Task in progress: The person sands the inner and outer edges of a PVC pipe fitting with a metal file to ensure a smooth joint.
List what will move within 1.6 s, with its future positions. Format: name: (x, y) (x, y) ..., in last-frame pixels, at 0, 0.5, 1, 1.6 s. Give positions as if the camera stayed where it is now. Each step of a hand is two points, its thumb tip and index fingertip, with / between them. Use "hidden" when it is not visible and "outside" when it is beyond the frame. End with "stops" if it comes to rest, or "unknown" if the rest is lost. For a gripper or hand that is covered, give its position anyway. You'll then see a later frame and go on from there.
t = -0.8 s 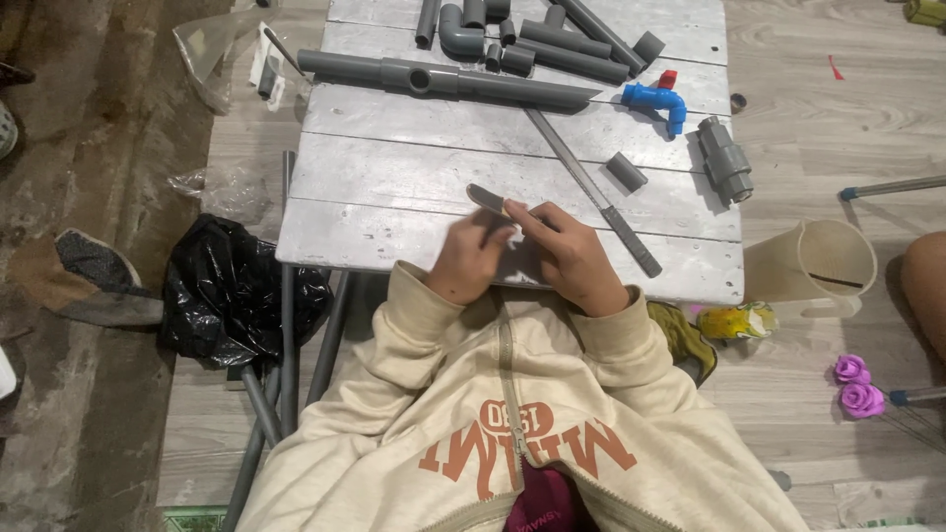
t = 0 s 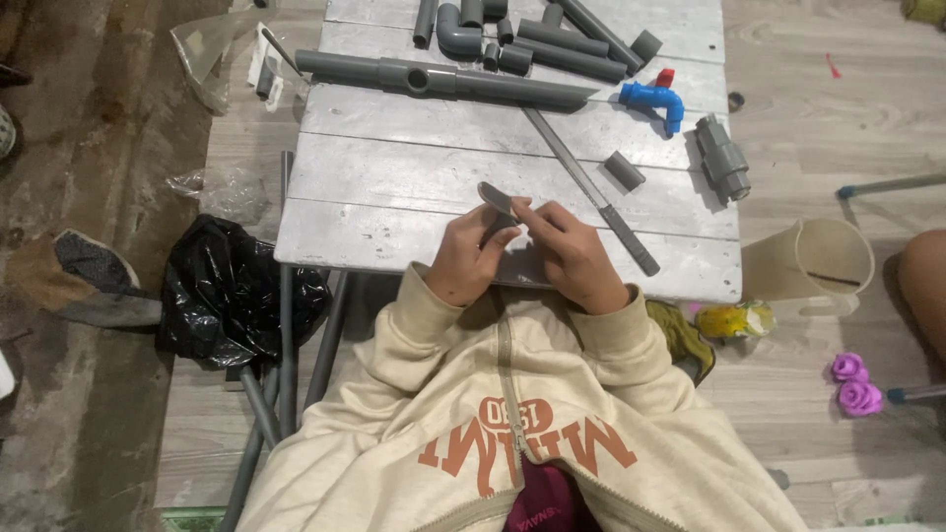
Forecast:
short gray PVC pipe fitting: (497, 226) (495, 224) (486, 224) (461, 213)
left hand: (516, 227)/(523, 201) (512, 228)/(522, 198) (502, 228)/(514, 199) (478, 220)/(485, 183)
right hand: (545, 239)/(512, 201) (550, 242)/(516, 199) (546, 246)/(514, 205) (536, 258)/(505, 219)

